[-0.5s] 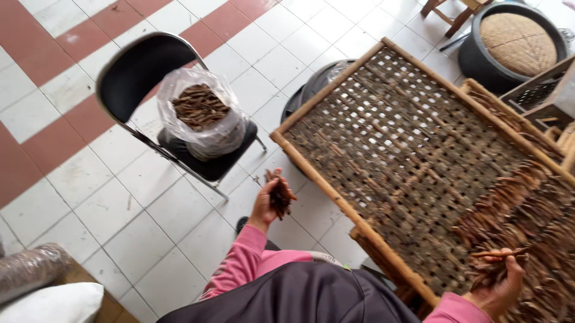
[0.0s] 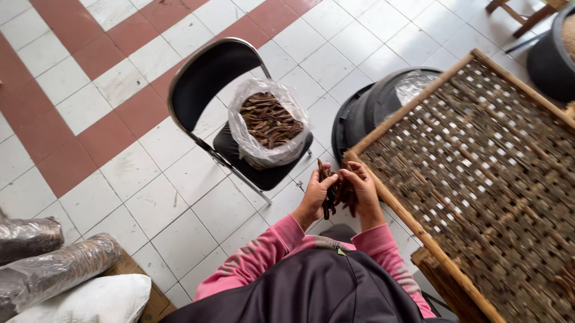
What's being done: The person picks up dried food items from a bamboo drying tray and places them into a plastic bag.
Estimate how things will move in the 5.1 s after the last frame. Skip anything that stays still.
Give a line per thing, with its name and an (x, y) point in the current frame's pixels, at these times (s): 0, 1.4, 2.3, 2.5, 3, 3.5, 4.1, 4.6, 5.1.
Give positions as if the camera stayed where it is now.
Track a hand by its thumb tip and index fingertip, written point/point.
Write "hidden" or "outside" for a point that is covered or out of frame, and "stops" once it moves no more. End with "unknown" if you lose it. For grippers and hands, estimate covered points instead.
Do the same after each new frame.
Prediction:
clear plastic bag of dried food: (269, 123) (283, 107) (280, 101) (280, 100) (274, 94) (275, 93) (278, 107) (299, 131) (298, 128)
left hand: (332, 173)/(329, 165) (256, 137)/(236, 128) (257, 132)/(237, 124) (258, 133)/(238, 125) (256, 128)/(233, 119) (250, 118)/(237, 105) (276, 110)/(271, 96) (303, 154)/(287, 138) (298, 155)/(286, 137)
right hand: (348, 171)/(348, 163) (270, 135)/(255, 121) (260, 114)/(254, 103) (262, 125)/(256, 112) (257, 110)/(255, 101) (253, 111)/(252, 103) (279, 134)/(269, 125) (298, 126)/(291, 116) (298, 118)/(293, 116)

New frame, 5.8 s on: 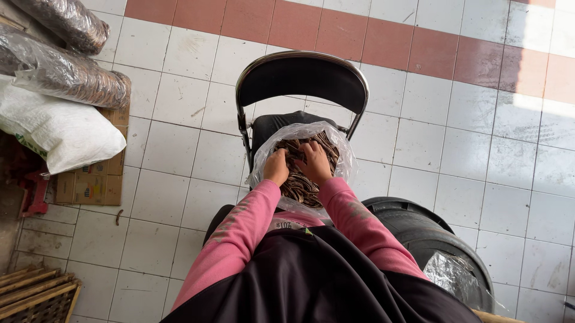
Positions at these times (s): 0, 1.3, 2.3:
clear plastic bag of dried food: (303, 168) (288, 155) (288, 155)
left hand: (283, 162)/(284, 152) (287, 170)/(290, 144) (279, 282)/(292, 283)
right hand: (297, 162)/(300, 149) (300, 163)/(309, 145) (269, 289)/(278, 287)

